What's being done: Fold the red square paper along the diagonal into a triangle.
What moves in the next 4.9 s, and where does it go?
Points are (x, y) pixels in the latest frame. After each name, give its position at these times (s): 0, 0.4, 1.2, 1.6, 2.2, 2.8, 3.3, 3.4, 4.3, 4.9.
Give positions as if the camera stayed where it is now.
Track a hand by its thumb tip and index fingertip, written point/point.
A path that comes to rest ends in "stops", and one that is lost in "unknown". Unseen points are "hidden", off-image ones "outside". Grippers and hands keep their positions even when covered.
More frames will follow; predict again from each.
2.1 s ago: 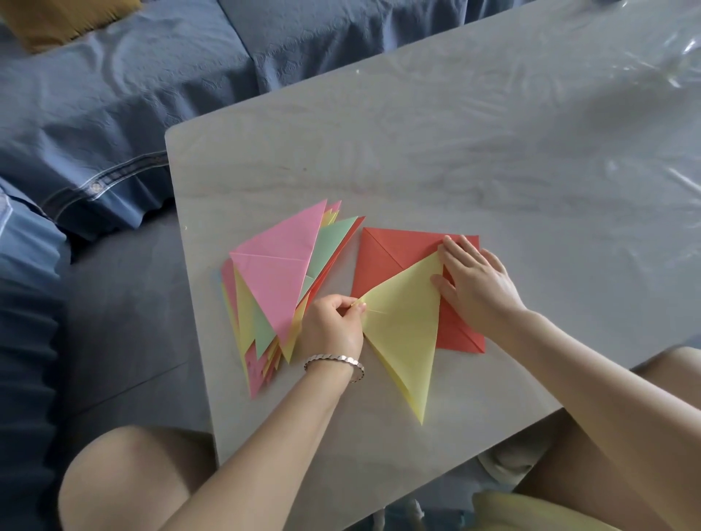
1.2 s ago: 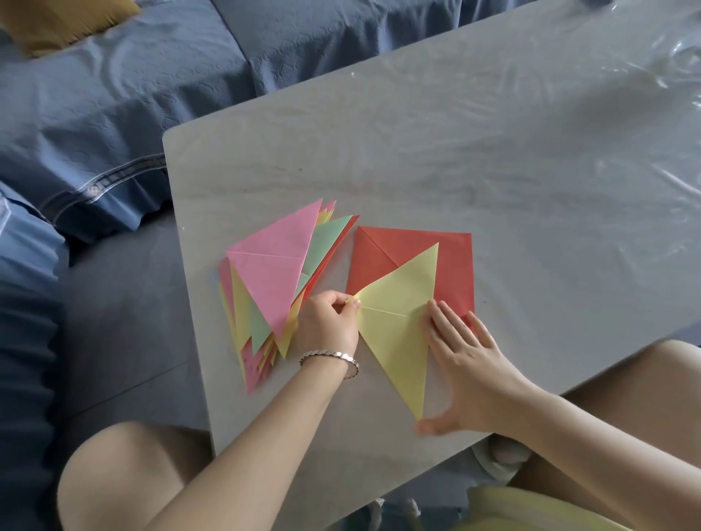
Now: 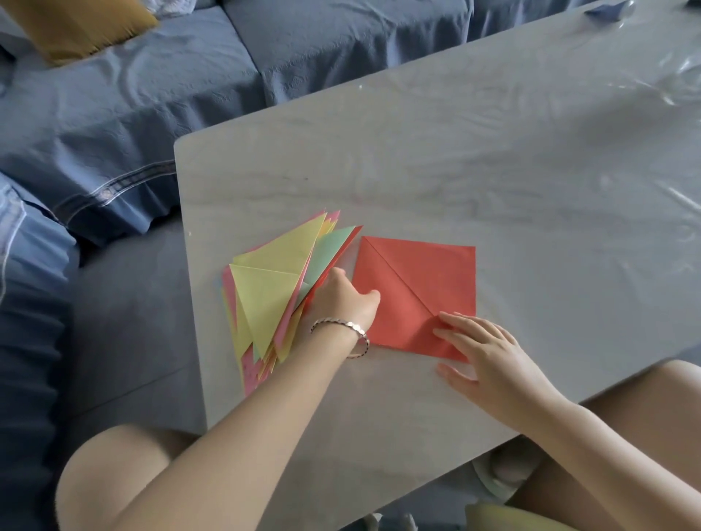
red folded paper: (416, 293) (419, 292) (412, 285) (382, 295) (386, 308) (414, 326) (411, 339) (410, 339) (409, 345) (419, 375)
left hand: (371, 289)/(342, 268) (378, 288)/(353, 279) (381, 258)/(369, 250) (346, 269)/(326, 252) (358, 287)/(344, 270) (379, 291)/(387, 296) (399, 305)/(401, 273) (396, 304)/(397, 273) (394, 308)/(396, 291) (409, 324)/(413, 319)
right hand: (439, 362)/(435, 336) (439, 373)/(437, 336) (433, 362)/(431, 310) (444, 329)/(429, 318) (421, 356)/(405, 351) (431, 299)/(437, 307) (426, 300)/(435, 281) (423, 300)/(426, 284) (427, 304)/(425, 293) (414, 321)/(403, 318)

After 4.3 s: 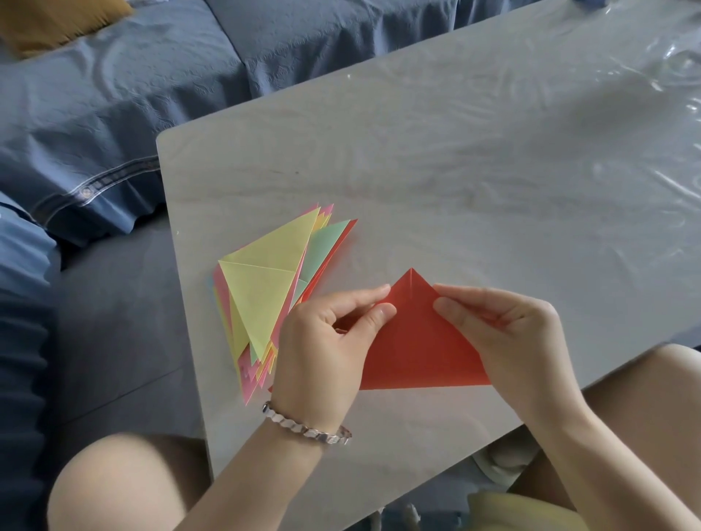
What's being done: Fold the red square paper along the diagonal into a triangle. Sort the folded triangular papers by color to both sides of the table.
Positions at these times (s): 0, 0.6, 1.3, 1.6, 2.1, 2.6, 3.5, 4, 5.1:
red folded paper: (414, 342) (425, 371) (398, 314) (398, 315) (397, 317) (398, 316) (405, 277) (393, 272) (403, 275)
left hand: (397, 304)/(399, 286) (412, 319)/(416, 314) (355, 290)/(355, 291) (353, 291)/(352, 290) (352, 291)/(351, 291) (353, 292)/(354, 292) (391, 247)/(395, 217) (389, 325)/(382, 317) (316, 294)/(298, 270)
right hand: (430, 299)/(429, 288) (417, 316)/(406, 314) (423, 339)/(414, 333) (433, 289)/(429, 281) (420, 273)/(427, 240) (400, 377)/(428, 275) (418, 353)/(418, 285) (381, 335)/(399, 309) (417, 287)/(442, 244)

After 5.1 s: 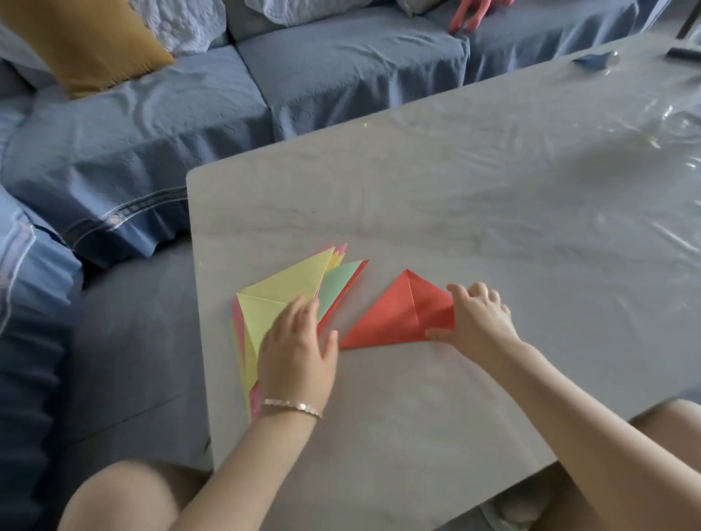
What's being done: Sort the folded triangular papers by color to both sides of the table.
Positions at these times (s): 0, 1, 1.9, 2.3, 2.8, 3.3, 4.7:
yellow folded paper: (274, 298) (283, 307) (416, 339) (412, 334) (413, 338) (411, 337) (496, 259)
red folded paper: (411, 316) (487, 258) (444, 263) stops
pink paper triangle: hidden hidden (286, 307) (286, 307) (286, 307) (286, 307) (404, 330)
left hand: (327, 331)/(311, 307) (306, 339)/(276, 310) (367, 358)/(390, 362) (400, 385)/(389, 369) (401, 385)/(382, 347) (404, 376)/(383, 343) (383, 364)/(396, 362)
right hand: (424, 327)/(449, 286) (508, 280)/(531, 248) (441, 372)/(430, 349) (413, 388)/(420, 372) (475, 416)/(488, 388) (420, 359)/(455, 323) (441, 376)/(430, 363)

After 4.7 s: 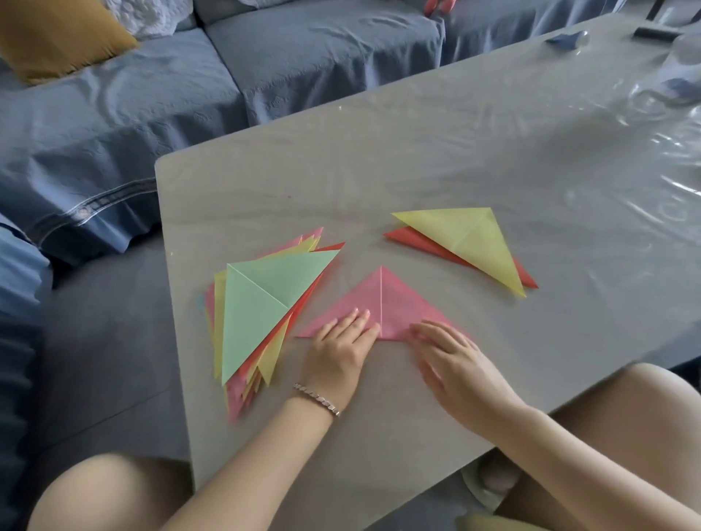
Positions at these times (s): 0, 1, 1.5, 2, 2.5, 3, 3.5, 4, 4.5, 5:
pink paper triangle: (381, 310) (381, 311) (381, 311) (381, 311) (381, 311) (384, 307) (457, 220) (448, 236) stops
green paper triangle: (263, 293) (263, 293) (263, 293) (263, 293) (263, 293) (278, 275) (280, 290) (369, 313) (373, 312) (374, 316)
left hand: (361, 345)/(375, 342) (331, 361)/(318, 348) (321, 371)/(341, 358) (340, 367)/(344, 328) (327, 403)/(333, 357) (282, 302)/(255, 273) (288, 308)/(270, 282) (358, 334)/(368, 323) (367, 366)/(356, 343) (355, 377)/(331, 355)
right hand: (418, 353)/(408, 341) (398, 357)/(390, 334) (380, 371)/(360, 339) (463, 370)/(443, 339) (424, 318)/(438, 284) (431, 331)/(436, 325) (488, 256)/(503, 241) (427, 319)/(418, 295) (378, 365)/(373, 346) (432, 358)/(439, 343)

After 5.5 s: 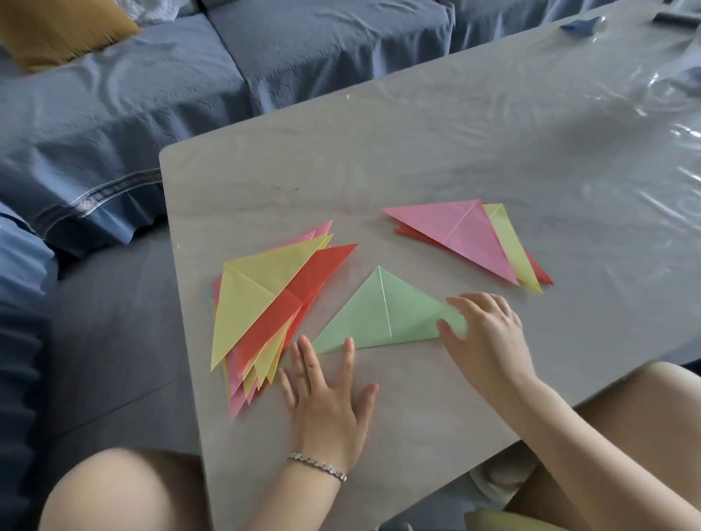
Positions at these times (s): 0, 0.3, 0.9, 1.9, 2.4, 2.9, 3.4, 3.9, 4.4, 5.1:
green paper triangle: (387, 314) (387, 313) (471, 213) (487, 207) stops
yellow paper triangle: (256, 286) (256, 286) (253, 275) (384, 303) (383, 306) (375, 308) (448, 247) (465, 232) stops
red paper triangle: (294, 297) (294, 297) (294, 297) (294, 297) (294, 297) (294, 297) (296, 273) (374, 295) (388, 297) (390, 305)
left hand: (363, 372)/(340, 349) (314, 331)/(308, 311) (258, 305)/(259, 304) (376, 358)/(358, 330) (365, 360)/(338, 335) (369, 363)/(349, 352) (296, 308)/(276, 278) (334, 328)/(349, 304) (390, 344)/(387, 337) (339, 350)/(329, 343)
right hand: (440, 324)/(448, 297) (407, 337)/(434, 291) (490, 240)/(495, 232) (396, 348)/(403, 340) (460, 349)/(466, 337) (394, 320)/(425, 286) (476, 274)/(481, 254) (478, 268)/(474, 244) (398, 350)/(396, 334) (476, 332)/(475, 334)

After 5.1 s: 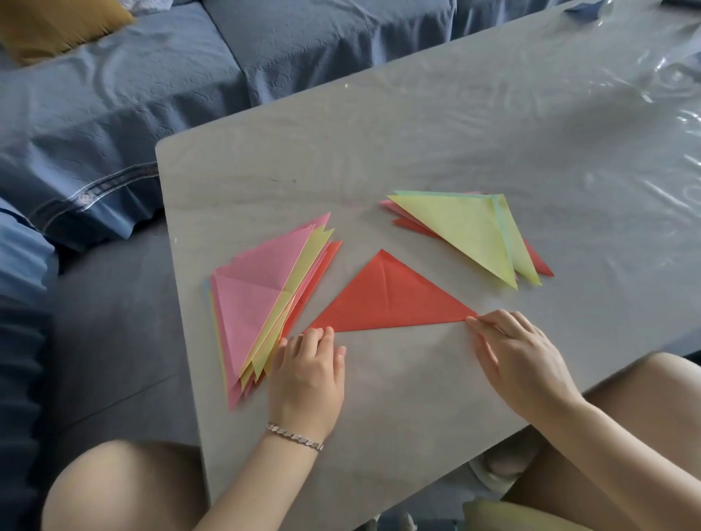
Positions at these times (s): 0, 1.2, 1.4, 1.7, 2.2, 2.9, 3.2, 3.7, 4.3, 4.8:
red paper triangle: (388, 298) (464, 206) (464, 231) stops
pink paper triangle: (255, 290) (260, 272) (251, 280) (365, 290) (371, 293) (372, 302) (372, 302) (384, 313) (399, 315) (481, 205)
yellow paper triangle: (298, 274) (298, 274) (298, 274) (298, 274) (298, 274) (298, 274) (298, 274) (266, 271) (288, 274) (363, 287)
left hand: (337, 344)/(328, 337) (274, 301)/(261, 285) (250, 323)/(258, 319) (345, 317)/(359, 309) (387, 354)/(375, 300) (352, 348)/(317, 338) (359, 350)/(326, 327) (290, 305)/(280, 280) (298, 305)/(281, 281) (327, 318)/(346, 288)
right hand: (476, 325)/(475, 327) (501, 237)/(493, 237) (501, 238)/(522, 210) (413, 298)/(414, 262) (373, 366)/(395, 315) (423, 346)/(461, 315) (429, 317)/(435, 282) (409, 331)/(420, 310) (428, 343)/(450, 279) (510, 223)/(502, 208)

